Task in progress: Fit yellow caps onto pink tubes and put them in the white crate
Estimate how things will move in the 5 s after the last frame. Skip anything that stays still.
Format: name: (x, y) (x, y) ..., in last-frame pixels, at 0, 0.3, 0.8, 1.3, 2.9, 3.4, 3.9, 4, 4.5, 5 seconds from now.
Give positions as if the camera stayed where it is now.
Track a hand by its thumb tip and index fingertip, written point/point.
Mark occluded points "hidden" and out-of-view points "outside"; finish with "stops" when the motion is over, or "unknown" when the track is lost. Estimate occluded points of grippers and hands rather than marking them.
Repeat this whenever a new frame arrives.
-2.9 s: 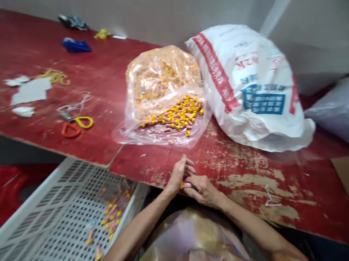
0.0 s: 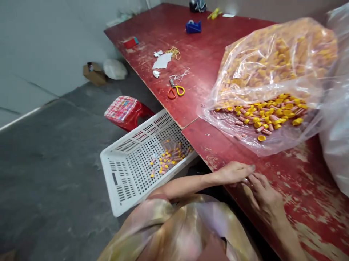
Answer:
pink tube with yellow end: (191, 144) (180, 145) hidden hidden hidden hidden hidden hidden hidden hidden
clear plastic cap: (197, 150) (183, 145) hidden hidden hidden hidden hidden hidden hidden hidden
pink tube with yellow end: hidden hidden hidden hidden hidden hidden hidden (255, 123) (289, 181) (249, 183)
clear plastic cap: hidden hidden hidden hidden hidden hidden hidden hidden (300, 190) (257, 188)
left hand: (256, 166)/(250, 180) (182, 145)/(182, 148) (226, 125)/(225, 126) (243, 118)/(246, 118) (206, 146)/(205, 149) (205, 132)/(205, 131) (252, 121)/(254, 123) (263, 126)/(261, 123) (289, 178)/(284, 177) (257, 147)/(265, 167)

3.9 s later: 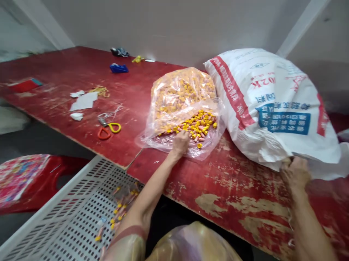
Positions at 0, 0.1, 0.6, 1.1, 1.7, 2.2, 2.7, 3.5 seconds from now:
pink tube with yellow end: hidden (187, 138) (221, 173) (200, 193) (154, 181) hidden hidden hidden
clear plastic cap: hidden hidden (230, 176) (206, 194) (159, 180) hidden hidden hidden
left hand: (188, 137)/(190, 137) (192, 139)/(191, 137) (219, 172)/(218, 172) (194, 158)/(207, 170) (152, 180)/(154, 182) (141, 168)/(144, 168) (179, 132)/(181, 132) (217, 180)/(211, 180)
right hand: (282, 156)/(282, 156) (273, 168)/(277, 165) (227, 178)/(230, 174) (205, 194)/(202, 189) (232, 177)/(230, 167) unknown

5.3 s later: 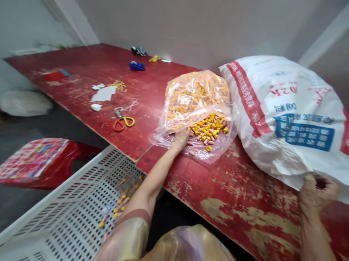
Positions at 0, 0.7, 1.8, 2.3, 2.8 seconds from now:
pink tube with yellow end: hidden (223, 171) (127, 183) hidden hidden
left hand: (188, 133)/(190, 133) (220, 173)/(219, 170) (131, 185)/(130, 185) (186, 144)/(189, 144) (198, 138)/(201, 138)
right hand: (304, 174)/(313, 179) (238, 181)/(240, 169) unknown

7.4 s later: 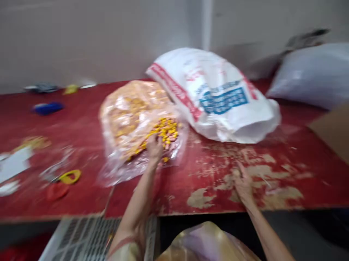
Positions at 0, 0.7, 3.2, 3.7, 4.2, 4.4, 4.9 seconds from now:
right hand: (233, 171)/(230, 162) (224, 173)/(225, 166) unknown

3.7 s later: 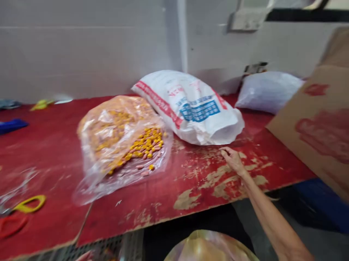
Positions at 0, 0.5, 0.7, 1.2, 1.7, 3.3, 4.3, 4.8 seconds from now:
pink tube with yellow end: hidden hidden hidden hidden (172, 164) outside hidden hidden
pink tube with yellow end: hidden hidden hidden hidden hidden hidden (146, 158) (169, 165)
right hand: (221, 151)/(218, 151) (213, 136)/(213, 138) (207, 133)/(211, 136) (211, 147)/(213, 142) (185, 172)/(182, 165) unknown

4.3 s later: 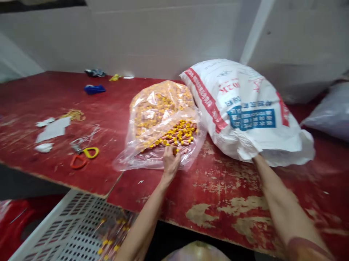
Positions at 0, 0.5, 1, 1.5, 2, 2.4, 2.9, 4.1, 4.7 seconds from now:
pink tube with yellow end: (177, 150) (198, 169) (198, 178) (219, 184) (209, 188) (115, 213) hidden hidden hidden
clear plastic cap: hidden hidden hidden (227, 188) (213, 193) (120, 214) hidden hidden hidden
pink tube with yellow end: hidden hidden hidden hidden hidden hidden hidden (207, 176) (210, 184)
left hand: (177, 153)/(179, 150) (198, 171)/(194, 168) (198, 180)/(194, 175) (217, 186)/(216, 181) (209, 190)/(210, 185) (116, 210)/(114, 210) (150, 175)/(153, 171) (205, 179)/(208, 173) (207, 185)/(205, 180)

